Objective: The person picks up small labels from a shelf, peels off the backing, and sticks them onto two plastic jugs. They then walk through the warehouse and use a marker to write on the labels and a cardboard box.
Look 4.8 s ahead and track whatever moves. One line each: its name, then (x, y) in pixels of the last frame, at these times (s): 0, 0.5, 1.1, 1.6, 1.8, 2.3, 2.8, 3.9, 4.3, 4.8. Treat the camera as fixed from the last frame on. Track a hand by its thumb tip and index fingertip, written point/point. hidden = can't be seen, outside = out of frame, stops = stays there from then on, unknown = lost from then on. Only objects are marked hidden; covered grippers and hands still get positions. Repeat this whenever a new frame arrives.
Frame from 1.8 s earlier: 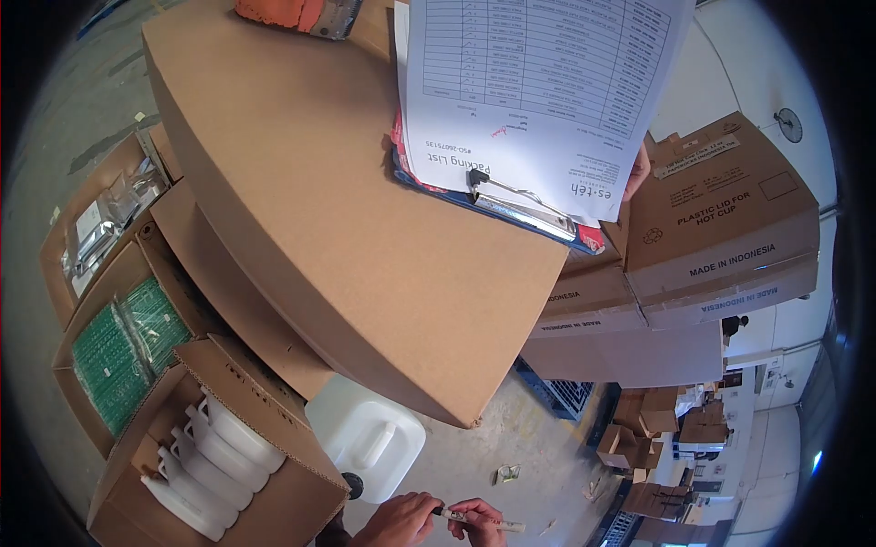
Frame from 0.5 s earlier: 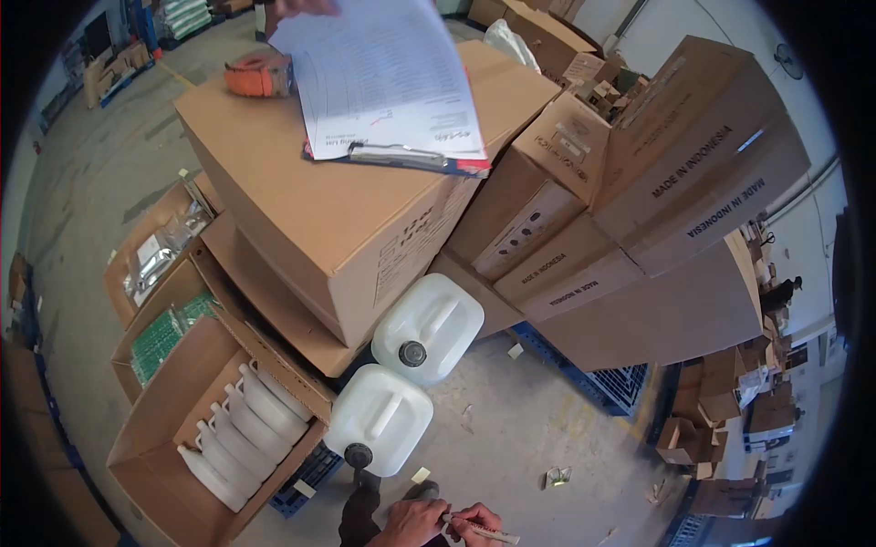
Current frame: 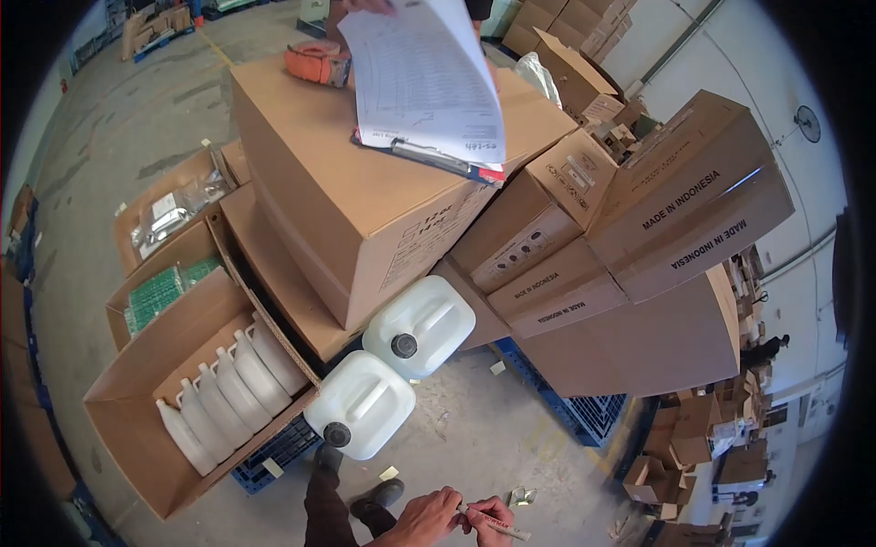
white marker pen: (497, 525) (495, 511) (448, 462) (401, 448) (398, 447) (397, 444) (397, 444) (403, 447) (410, 447) (411, 447)
black marker cap: (457, 509) (348, 461) (378, 448) (377, 457) (377, 461) (378, 463) (380, 463) (373, 461) (382, 465) (384, 469)
left hand: (460, 512)/(453, 502) (359, 462)/(347, 462) (392, 445)/(380, 443) (385, 459)/(375, 460) (382, 456)/(372, 457) (384, 458)/(373, 459) (385, 457)/(373, 460) (382, 455)/(369, 456) (396, 461)/(385, 466) (394, 470)/(383, 463)
right hand: (472, 508)/(469, 513) (475, 494)/(477, 498) (447, 451)/(447, 450) (398, 437)/(399, 439) (395, 437)/(395, 438) (393, 432)/(394, 435) (393, 433)/(393, 436) (401, 436)/(400, 438) (407, 436)/(406, 438) (409, 435)/(407, 438)

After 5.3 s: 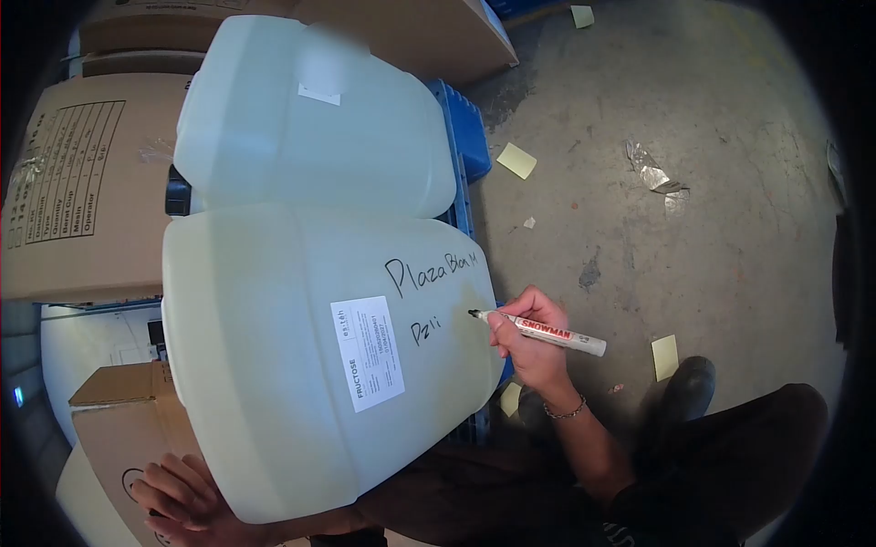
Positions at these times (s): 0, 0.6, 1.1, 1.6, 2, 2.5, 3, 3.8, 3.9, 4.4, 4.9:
white marker pen: (541, 331) (531, 329) (526, 330) (529, 327) (531, 328) (533, 318) (565, 308) (637, 78) (641, 60) (538, 86) (446, 72)
right hand: (490, 317)/(504, 319) (481, 316)/(494, 317) (473, 320)/(486, 320) (479, 316)/(491, 316) (480, 319)/(493, 319) (486, 306)/(499, 313) (519, 286)/(530, 297) (568, 48)/(586, 71) (565, 31)/(585, 53) (469, 73)/(490, 83) (397, 61)/(413, 75)

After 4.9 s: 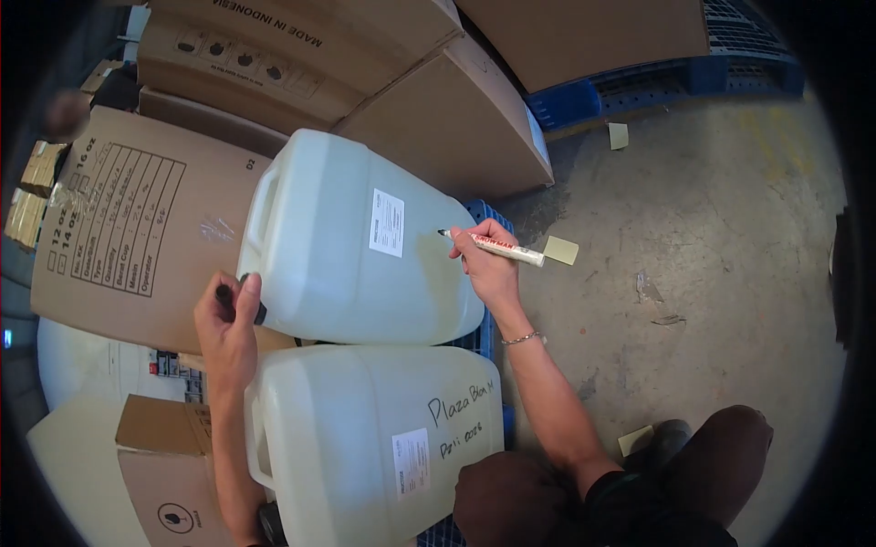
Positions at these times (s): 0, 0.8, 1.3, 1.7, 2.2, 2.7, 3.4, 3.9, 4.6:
white marker pen: (494, 246) (473, 249) (484, 258) (490, 261) (494, 259) (498, 255) (502, 259) (506, 259) (510, 256)
right hand: (456, 229)/(467, 242) (434, 238)/(444, 249) (447, 244)/(457, 258) (452, 246)/(463, 261) (463, 244)/(471, 260) (470, 241)/(477, 255) (472, 246)/(479, 261) (478, 246)/(484, 261) (483, 244)/(489, 259)

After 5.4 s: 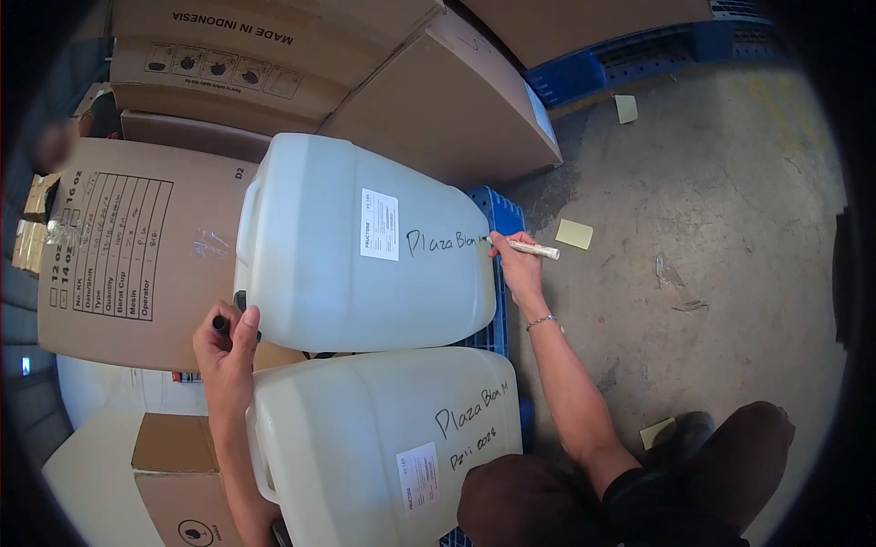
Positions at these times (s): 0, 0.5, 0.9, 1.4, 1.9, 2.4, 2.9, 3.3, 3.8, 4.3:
white marker pen: (523, 246) (507, 289) (491, 290) (488, 296) (489, 292) (495, 291) (508, 288) stops
right hand: (494, 235)/(500, 248) (466, 274)/(478, 286) (450, 278)/(463, 289) (444, 283)/(459, 292) (449, 277)/(463, 290) (455, 276)/(468, 291) (469, 270)/(479, 284) stops

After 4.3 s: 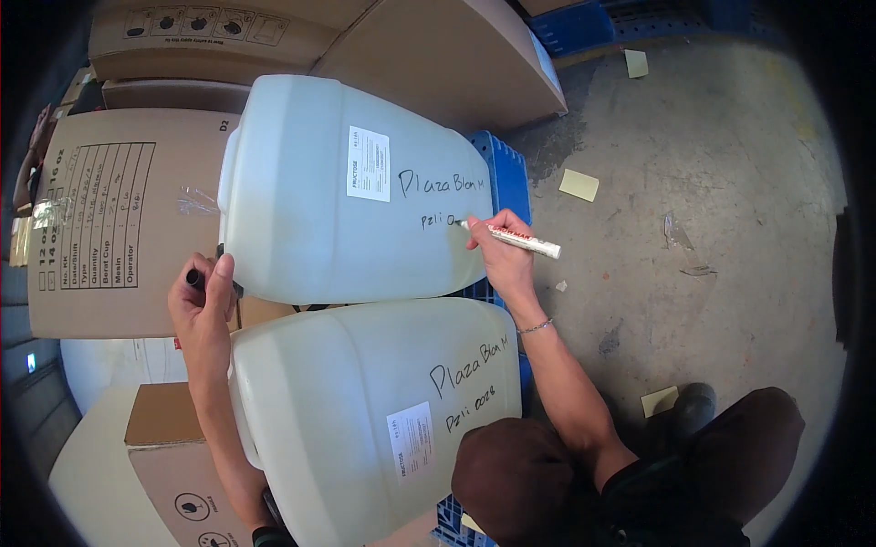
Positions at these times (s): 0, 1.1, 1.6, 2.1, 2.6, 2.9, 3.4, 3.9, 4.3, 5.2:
white marker pen: (509, 237) (512, 233) (519, 230) (519, 231) (556, 229) (570, 218) (609, 203) hidden hidden hidden
left hand: (223, 254)/(213, 296) (223, 252)/(214, 295) (222, 252)/(214, 295) (224, 252)/(216, 295) (229, 266)/(215, 301) (218, 269)/(204, 309) (184, 268)/(192, 297) unknown
right hand: (473, 219)/(483, 234) (473, 217)/(483, 232) (483, 215)/(491, 232) (487, 216)/(496, 233) (520, 205)/(528, 221) (535, 191)/(542, 210) (536, 146)/(555, 187) unknown

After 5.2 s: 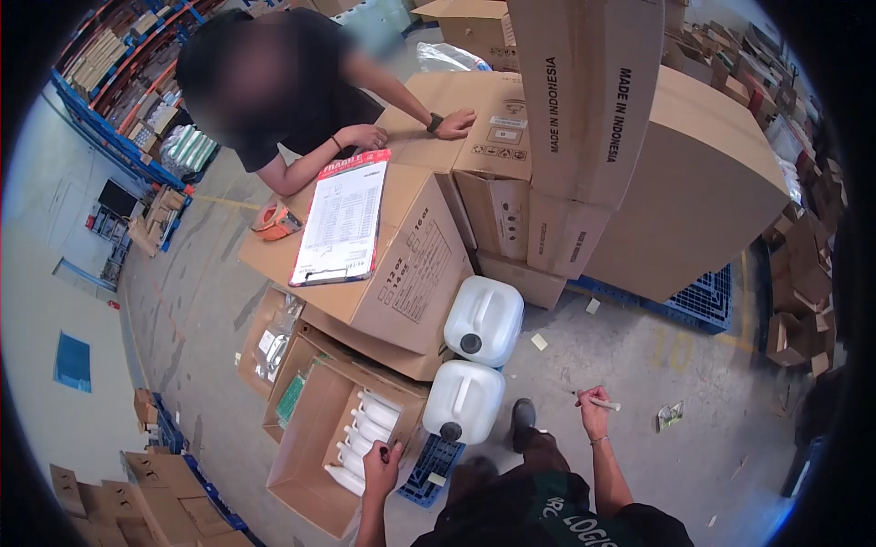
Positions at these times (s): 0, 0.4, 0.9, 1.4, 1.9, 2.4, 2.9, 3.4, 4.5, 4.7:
white marker pen: (597, 401) (594, 407) (567, 440) (563, 446) (567, 435) (553, 386) (494, 321) (472, 248) (465, 228) (463, 236)
black marker cap: (385, 453) (388, 419) (392, 415) (405, 405) (409, 403) hidden hidden hidden hidden hidden
left hand: (398, 446)/(389, 456) (404, 415)/(391, 421) (409, 418)/(395, 415) (420, 410)/(405, 406) (425, 408)/(409, 400) (475, 341)/(470, 326) (445, 312)/(440, 305) (455, 306)/(452, 298) (449, 294)/(447, 291) (449, 295)/(447, 291)
right hand: (581, 392)/(585, 399) (580, 395)/(583, 403) (552, 426)/(554, 431) (549, 434)/(546, 436) (555, 423)/(555, 424) (540, 366)/(542, 371) (484, 306)/(486, 309) (460, 231)/(462, 237) (455, 214)/(455, 222) (453, 220)/(454, 229)

